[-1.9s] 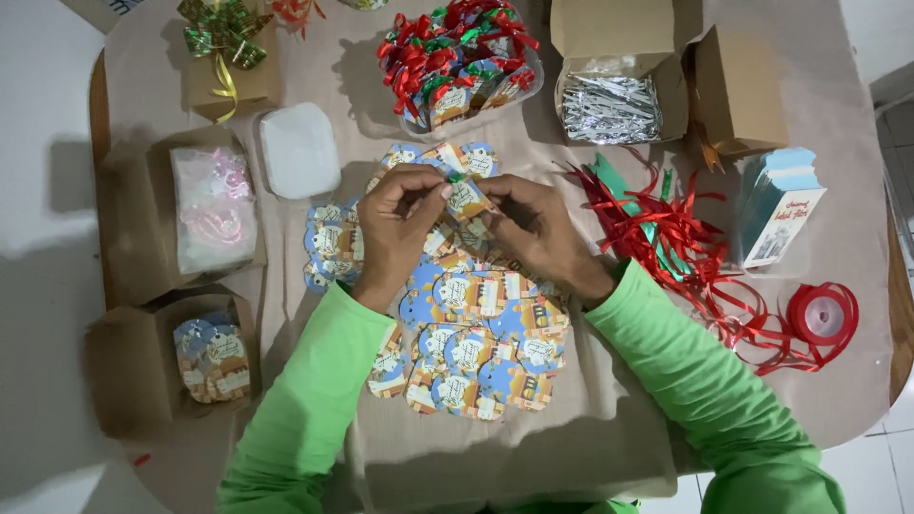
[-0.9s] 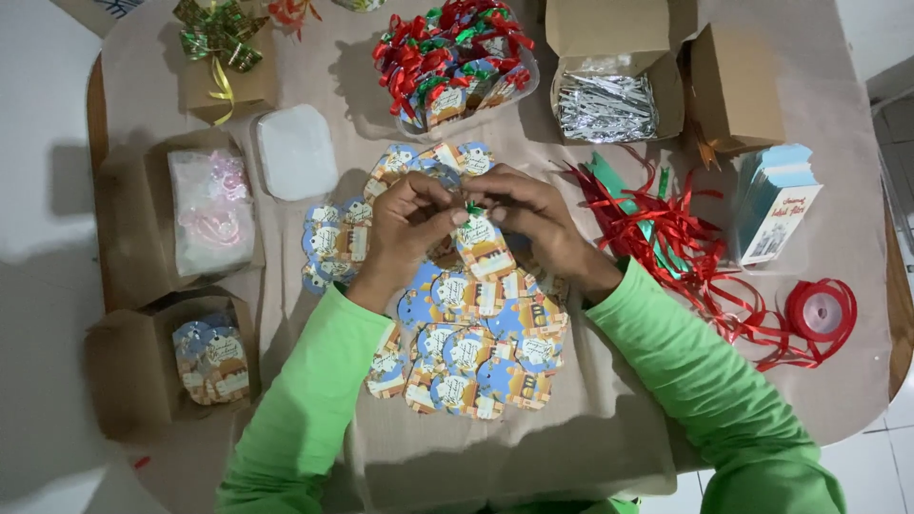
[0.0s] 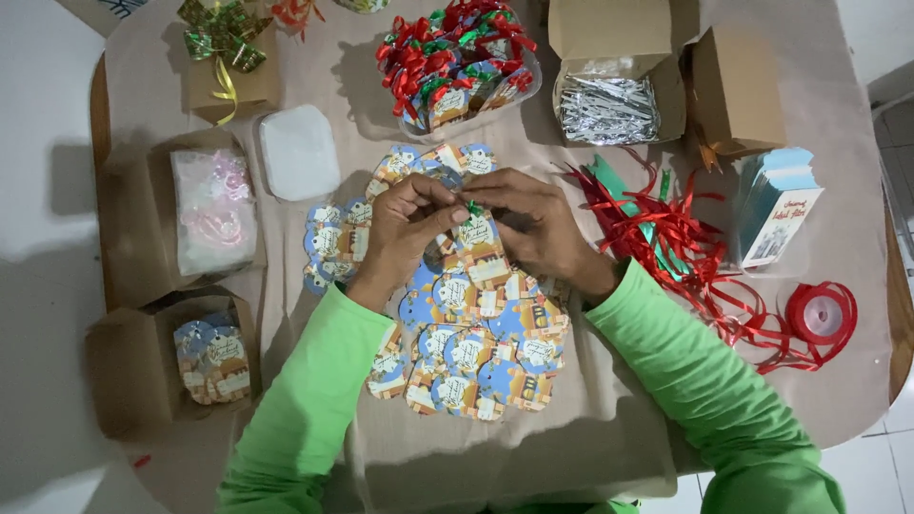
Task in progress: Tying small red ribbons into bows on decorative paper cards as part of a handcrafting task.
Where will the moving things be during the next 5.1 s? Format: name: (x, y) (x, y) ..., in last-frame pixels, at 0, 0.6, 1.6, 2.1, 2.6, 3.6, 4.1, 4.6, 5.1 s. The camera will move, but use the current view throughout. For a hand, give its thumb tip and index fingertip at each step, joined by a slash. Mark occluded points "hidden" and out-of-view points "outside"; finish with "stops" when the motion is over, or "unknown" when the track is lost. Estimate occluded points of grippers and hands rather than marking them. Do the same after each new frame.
printed paper card with green bow: (481, 244) (485, 241) (479, 233) (481, 224) (482, 215) (469, 215) (462, 210) (422, 229) (415, 228)
left hand: (458, 207)/(444, 202) (466, 203)/(468, 195) (448, 195)/(455, 194) (413, 182)/(405, 181) (464, 183)/(464, 179) (441, 184)/(446, 181) (434, 181)/(442, 177) (429, 200)/(436, 203) (421, 205)/(425, 211)
right hand: (473, 223)/(460, 191) (476, 217)/(476, 211) (482, 201)/(480, 203) (394, 243)/(393, 243) (249, 415)/(254, 427) (467, 194)/(461, 181) (452, 189)/(452, 180) (439, 197)/(426, 204) (432, 220)/(423, 214)

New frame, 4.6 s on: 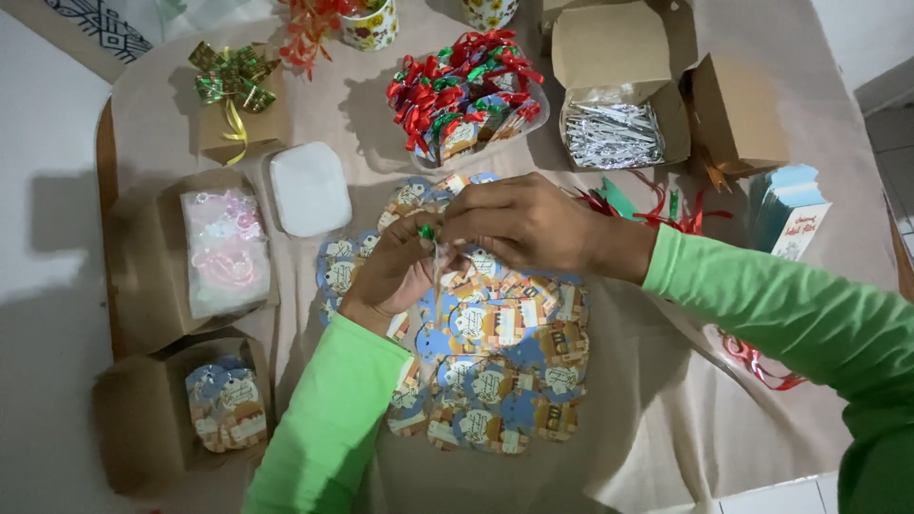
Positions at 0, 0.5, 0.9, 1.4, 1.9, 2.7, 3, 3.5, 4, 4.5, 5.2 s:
printed paper card with green bow: (436, 264) (430, 265) (434, 258) (479, 258) (494, 250) (491, 263) (492, 262) (501, 256) (505, 269) (505, 271) (502, 263)
left hand: (439, 233)/(446, 236) (433, 240)/(437, 245) (430, 234)/(442, 244) (456, 220)/(460, 216) (462, 224)/(466, 222) (480, 240)/(482, 230) (481, 248)/(481, 239) (472, 230)/(487, 222) (488, 242)/(491, 236) (489, 244)/(495, 241) (478, 241)/(483, 236)
right hand: (455, 234)/(442, 240) (451, 258)/(439, 251) (448, 258)/(440, 244) (472, 229)/(477, 235) (498, 216)/(476, 219) (489, 246)/(487, 250) (488, 251)/(488, 252) (498, 238)/(498, 248) (494, 257)/(495, 270) (504, 257)/(502, 268) (503, 252)/(490, 241)

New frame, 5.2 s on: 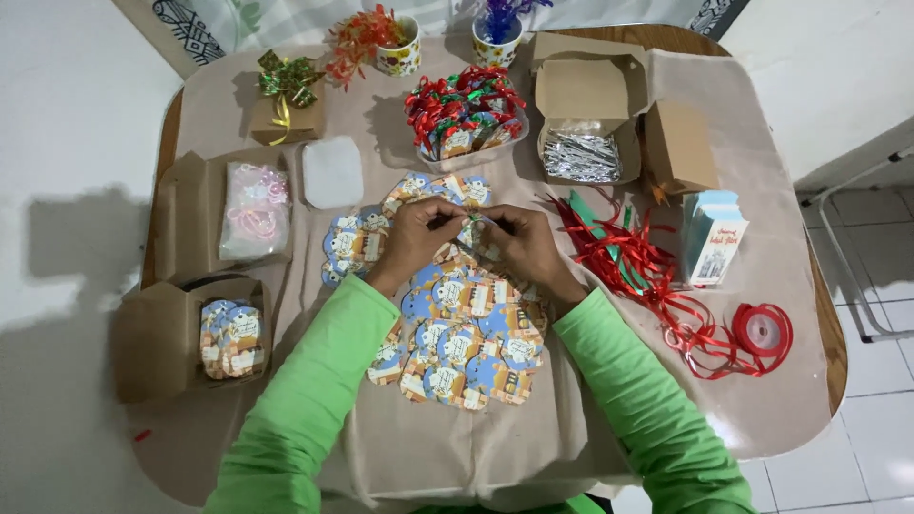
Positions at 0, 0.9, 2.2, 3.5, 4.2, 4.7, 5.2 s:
printed paper card with green bow: (478, 237) (505, 191) (458, 127) stops
short red ribbon: hidden hidden hidden (554, 175) (494, 199) (483, 217) (479, 223)
left hand: (461, 219)/(465, 216) (450, 197)/(465, 208) (459, 204)/(464, 218) (466, 211)/(475, 211) (479, 219)/(487, 233) (465, 210)/(471, 201) (449, 190)/(442, 161)
right hand: (479, 225)/(470, 216) (518, 187)/(513, 176) (585, 168)/(586, 161) (553, 188)/(553, 188) (498, 190)/(498, 196) (494, 197)/(499, 199) (493, 204)/(498, 205)

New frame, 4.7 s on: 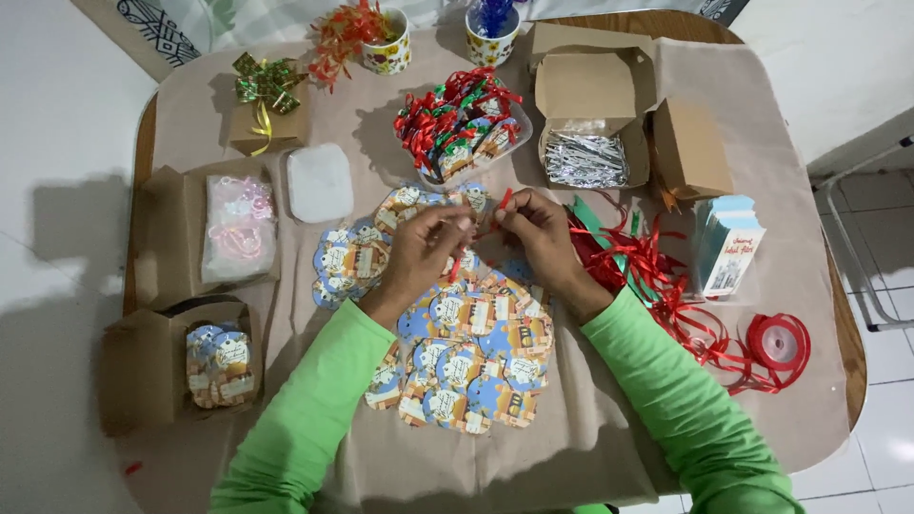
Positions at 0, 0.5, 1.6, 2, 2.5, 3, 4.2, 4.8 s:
short red ribbon: (483, 233) (479, 237) (484, 235) (465, 238) (457, 253) (472, 236) (466, 256) (466, 254)
left hand: (463, 226)/(470, 215) (446, 206)/(437, 173) (478, 246)/(483, 243) (456, 228)/(459, 236) (459, 227)/(459, 239) (469, 235)/(472, 245) (452, 244)/(459, 250) (452, 244)/(463, 245)
right hand: (495, 211)/(500, 212) (494, 216)/(499, 217) (496, 218)/(499, 193) (478, 256)/(467, 248) (476, 258)/(470, 259) (474, 247)/(476, 247) (478, 257)/(471, 254) (478, 285)/(474, 277)

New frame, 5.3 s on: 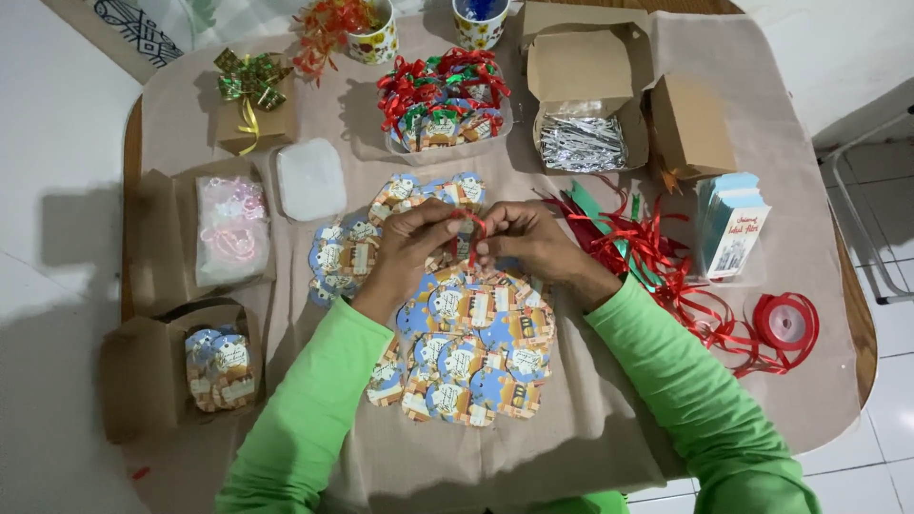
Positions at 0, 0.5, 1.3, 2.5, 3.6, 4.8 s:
short red ribbon: (474, 227) (468, 219) (473, 214) (474, 239) (474, 248) (481, 241)
left hand: (456, 222)/(465, 209) (457, 220)/(463, 211) (471, 228)/(473, 221) (480, 244)/(473, 244) (472, 252)/(478, 246) (470, 242)/(477, 241)
right hand: (478, 247)/(479, 238) (468, 240)/(473, 234) (475, 234)/(476, 216) (482, 214)/(474, 220) (481, 255)/(480, 244) (486, 243)/(479, 225)

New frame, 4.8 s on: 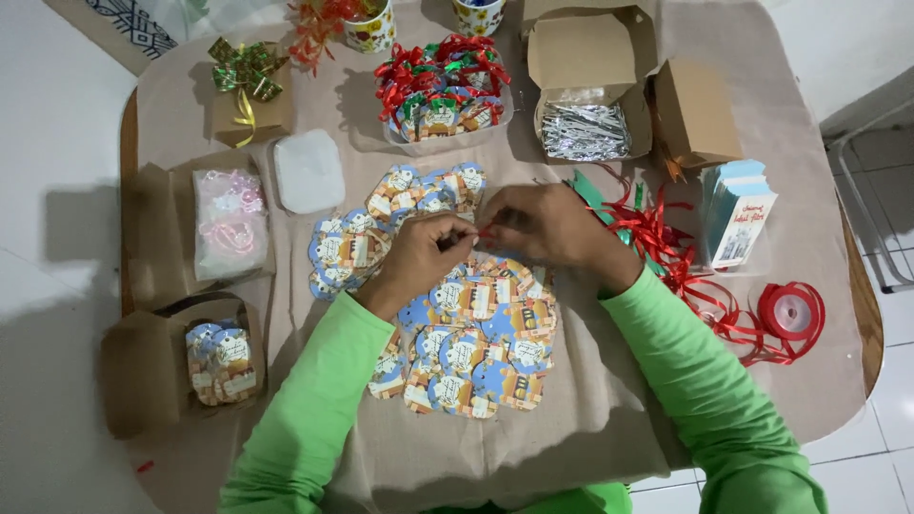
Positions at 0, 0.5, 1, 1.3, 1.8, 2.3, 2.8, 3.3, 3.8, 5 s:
short red ribbon: (483, 233) (476, 214) (474, 212) (474, 210) (456, 196) (465, 206) (464, 212) (464, 220) (464, 225) (458, 212)
silver twist tie: hidden hidden hidden (571, 108) (496, 180) (445, 206) (445, 207) (446, 209) (449, 211) (463, 207)
left hand: (471, 234)/(478, 233) (461, 219)/(465, 219) (462, 219)/(465, 219) (461, 218)/(463, 216) (447, 205)/(449, 206) (455, 214)/(456, 216) (456, 220)/(455, 224) (456, 225)/(454, 231) (460, 224)/(458, 232) (462, 221)/(462, 219)
right hand: (487, 235)/(480, 217) (584, 126)/(581, 117) (574, 136)/(571, 141) (584, 105)/(577, 109) (510, 169)/(505, 167) (462, 215)/(484, 199) (458, 227)/(470, 196) (461, 237)/(456, 195) (462, 230)/(462, 222) (475, 214)/(459, 211)

